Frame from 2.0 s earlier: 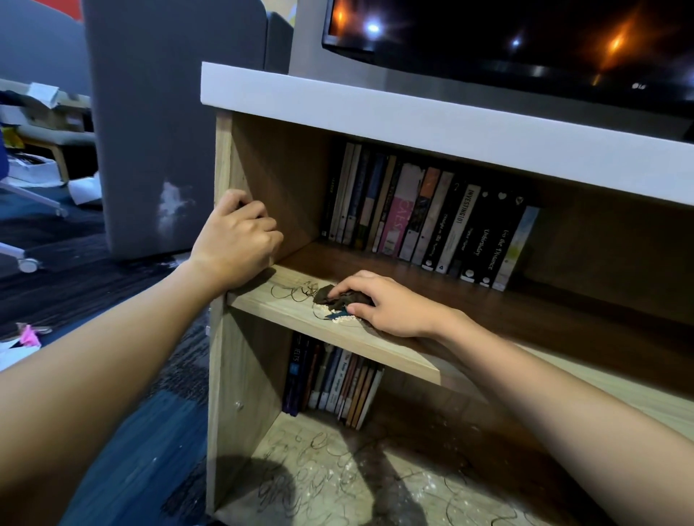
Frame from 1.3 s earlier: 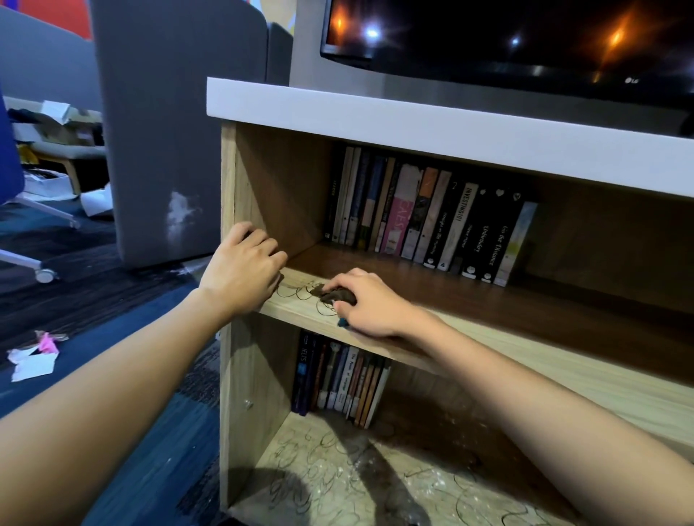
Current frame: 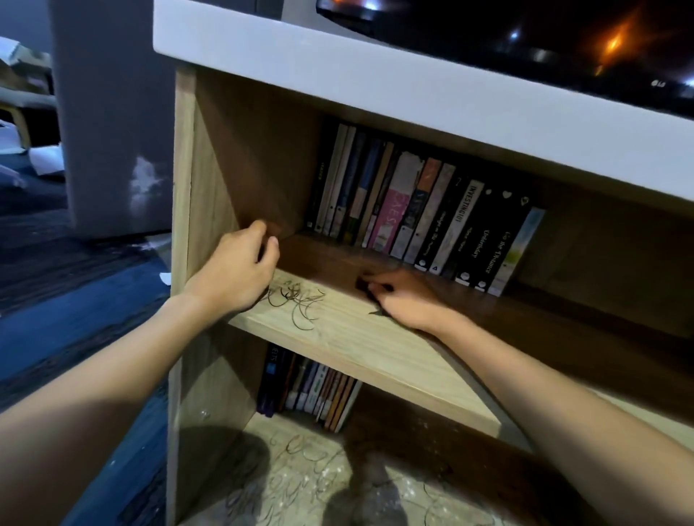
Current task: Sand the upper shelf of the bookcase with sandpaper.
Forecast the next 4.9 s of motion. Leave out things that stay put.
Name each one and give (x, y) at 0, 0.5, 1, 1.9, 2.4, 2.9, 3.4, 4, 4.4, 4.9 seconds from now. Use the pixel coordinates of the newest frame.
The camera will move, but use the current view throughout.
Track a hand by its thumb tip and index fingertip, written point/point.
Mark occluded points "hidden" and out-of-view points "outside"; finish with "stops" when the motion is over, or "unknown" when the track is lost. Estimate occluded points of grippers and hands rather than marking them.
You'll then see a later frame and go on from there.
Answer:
dark folded piece of sandpaper: (371, 289) (405, 298) (524, 373) (463, 323) (373, 258) (335, 253) (300, 262) (317, 276) (290, 281) (305, 277)
left hand: (279, 233)/(274, 251) (281, 247)/(281, 262) (325, 269)/(329, 274) (331, 266)/(331, 269) (257, 213)/(276, 235) (256, 214)/(269, 211) (249, 216)/(266, 203) (242, 215)/(262, 204) (267, 223)/(275, 212) (261, 197)/(254, 168)
right hand: (367, 283)/(355, 278) (391, 292)/(380, 289) (522, 362)/(502, 351) (444, 317)/(459, 304) (374, 257)/(381, 259) (330, 254)/(329, 245) (315, 264)/(304, 248) (316, 280)/(305, 271) (275, 277)/(268, 274) (296, 289)/(290, 277)

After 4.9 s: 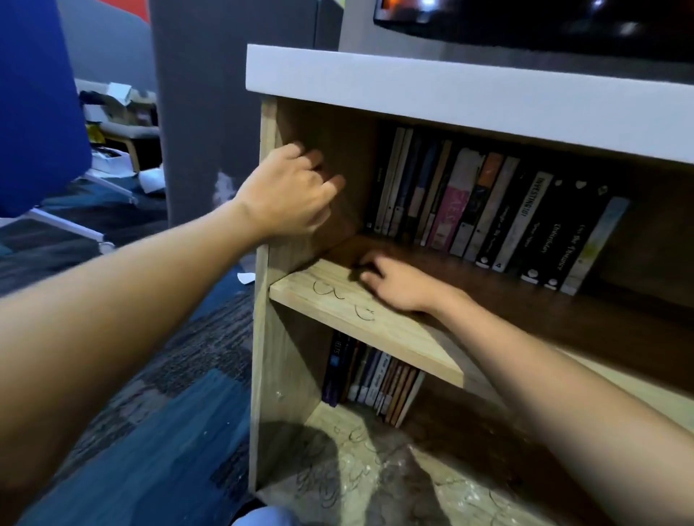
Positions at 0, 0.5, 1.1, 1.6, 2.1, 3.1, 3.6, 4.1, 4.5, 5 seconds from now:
dark folded piece of sandpaper: (367, 272) (315, 262) (303, 276) (353, 270) (465, 285) (463, 272) (405, 256) (364, 242) (365, 240) (371, 247)
left hand: (328, 201)/(322, 176) (327, 209)/(309, 203) (331, 208)/(310, 203) (331, 211)/(311, 208) (356, 250)/(352, 249) (355, 249)/(362, 241) (354, 246)/(360, 228) (353, 248)/(362, 225) (355, 249)/(362, 226) (356, 246)/(361, 233)
right hand: (358, 283)/(353, 272) (309, 266)/(317, 259) (300, 278)/(309, 269) (343, 274)/(350, 269) (455, 275)/(446, 277) (463, 267)/(479, 257) (398, 255)/(394, 247) (359, 240)/(365, 231) (358, 244)/(358, 235) (372, 245)/(382, 243)

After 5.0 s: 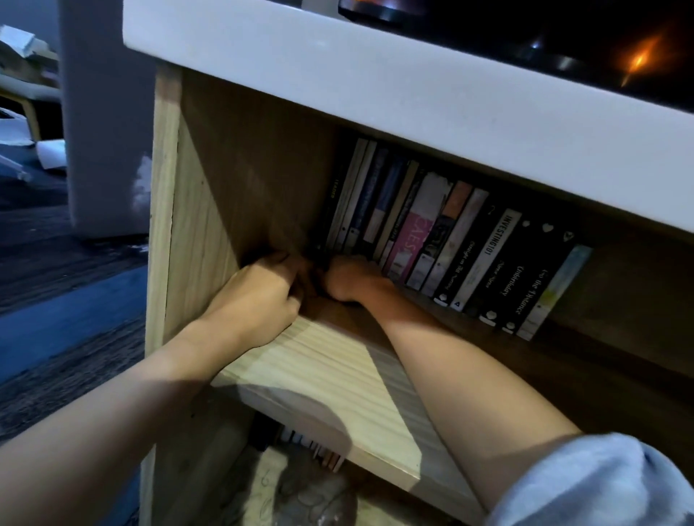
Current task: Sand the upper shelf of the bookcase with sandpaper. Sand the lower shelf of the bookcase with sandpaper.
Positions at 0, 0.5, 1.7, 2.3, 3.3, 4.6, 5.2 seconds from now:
dark folded piece of sandpaper: (320, 275) (389, 291) (371, 330) (337, 392) outside outside outside
left hand: (300, 283)/(308, 265) (306, 287)/(311, 266) (304, 258)/(307, 288) (280, 263)/(284, 254) outside outside outside
right hand: (321, 274)/(333, 270) (378, 287)/(382, 300) (328, 332)/(332, 329) (272, 418)/(299, 379) outside outside outside

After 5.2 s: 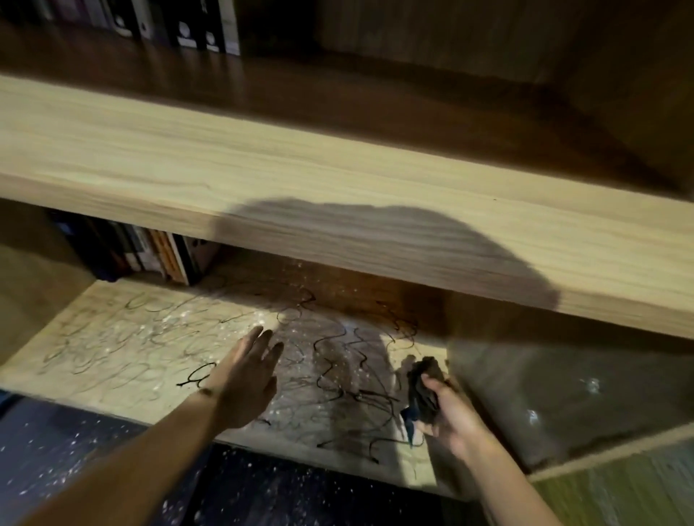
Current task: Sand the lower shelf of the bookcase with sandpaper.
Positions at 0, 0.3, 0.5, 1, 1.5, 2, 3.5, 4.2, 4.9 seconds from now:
dark folded piece of sandpaper: (422, 393) (436, 387) (435, 377) (430, 378) (421, 358) (412, 341) (363, 398) (367, 426) (409, 425)
left hand: (275, 377)/(278, 337) (285, 418)/(282, 374) (299, 390)/(288, 362) (298, 388)/(290, 366) (303, 393)/(299, 374) (297, 389)/(290, 373) stops
right hand: (423, 381)/(422, 376) (428, 384)/(431, 375) (431, 384)/(438, 361) (426, 384)/(437, 362) (416, 364)/(434, 343) (408, 350)/(418, 331) (369, 406)/(352, 393) (372, 430)/(359, 415) (413, 445)/(400, 418)

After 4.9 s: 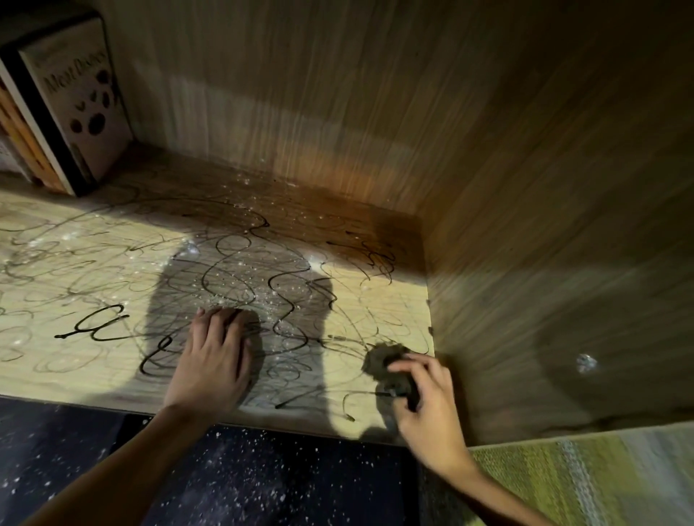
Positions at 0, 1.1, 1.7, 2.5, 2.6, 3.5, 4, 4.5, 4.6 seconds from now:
dark folded piece of sandpaper: (395, 375) (375, 371) (399, 349) (410, 406) (414, 370) (408, 321) (406, 312) (388, 335) (395, 309)
left hand: (247, 342)/(239, 322) (248, 342)/(238, 322) (258, 361)/(255, 322) (264, 352)/(258, 322) (264, 355)/(258, 324) (273, 345)/(270, 317) (273, 336)/(270, 309) stops
right hand: (398, 398)/(384, 369) (387, 388)/(381, 365) (394, 391)/(395, 382) (409, 407)/(409, 379) (413, 383)/(416, 346) (401, 346)/(415, 312) (403, 332)/(414, 301) (395, 340)/(390, 309) (396, 318)/(400, 291)

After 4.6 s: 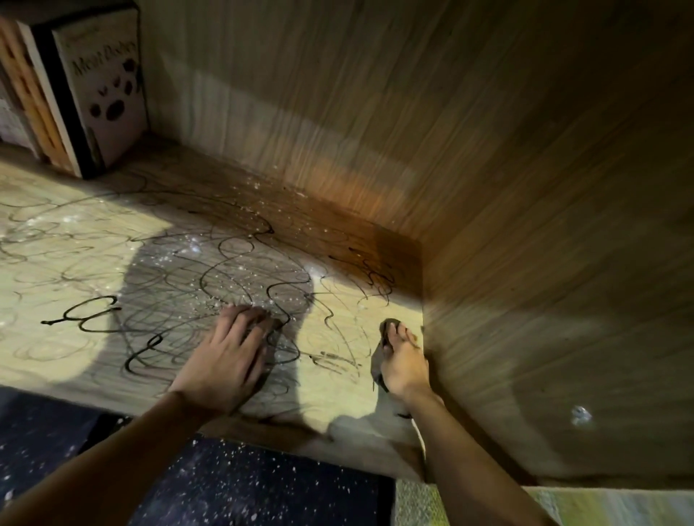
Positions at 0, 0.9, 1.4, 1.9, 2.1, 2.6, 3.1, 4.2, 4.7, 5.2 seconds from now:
dark folded piece of sandpaper: (389, 332) (363, 333) (366, 333) (387, 324) (399, 306) (383, 296) (379, 309) (399, 269) (396, 255) (373, 242)
left hand: (269, 345)/(265, 323) (268, 342)/(267, 317) (274, 318)/(274, 300) (269, 321)/(269, 301) (269, 317)/(266, 298) (271, 315)/(268, 299) (268, 295)/(256, 289) (289, 289)/(287, 259) stops
right hand: (389, 341)/(396, 314) (372, 339)/(373, 310) (368, 347)/(361, 317) (388, 330)/(393, 311) (390, 315)/(398, 301) (382, 305)/(383, 285) (382, 312)/(383, 293) (392, 263)/(388, 250) (395, 254)/(395, 241) (377, 249)/(377, 232)

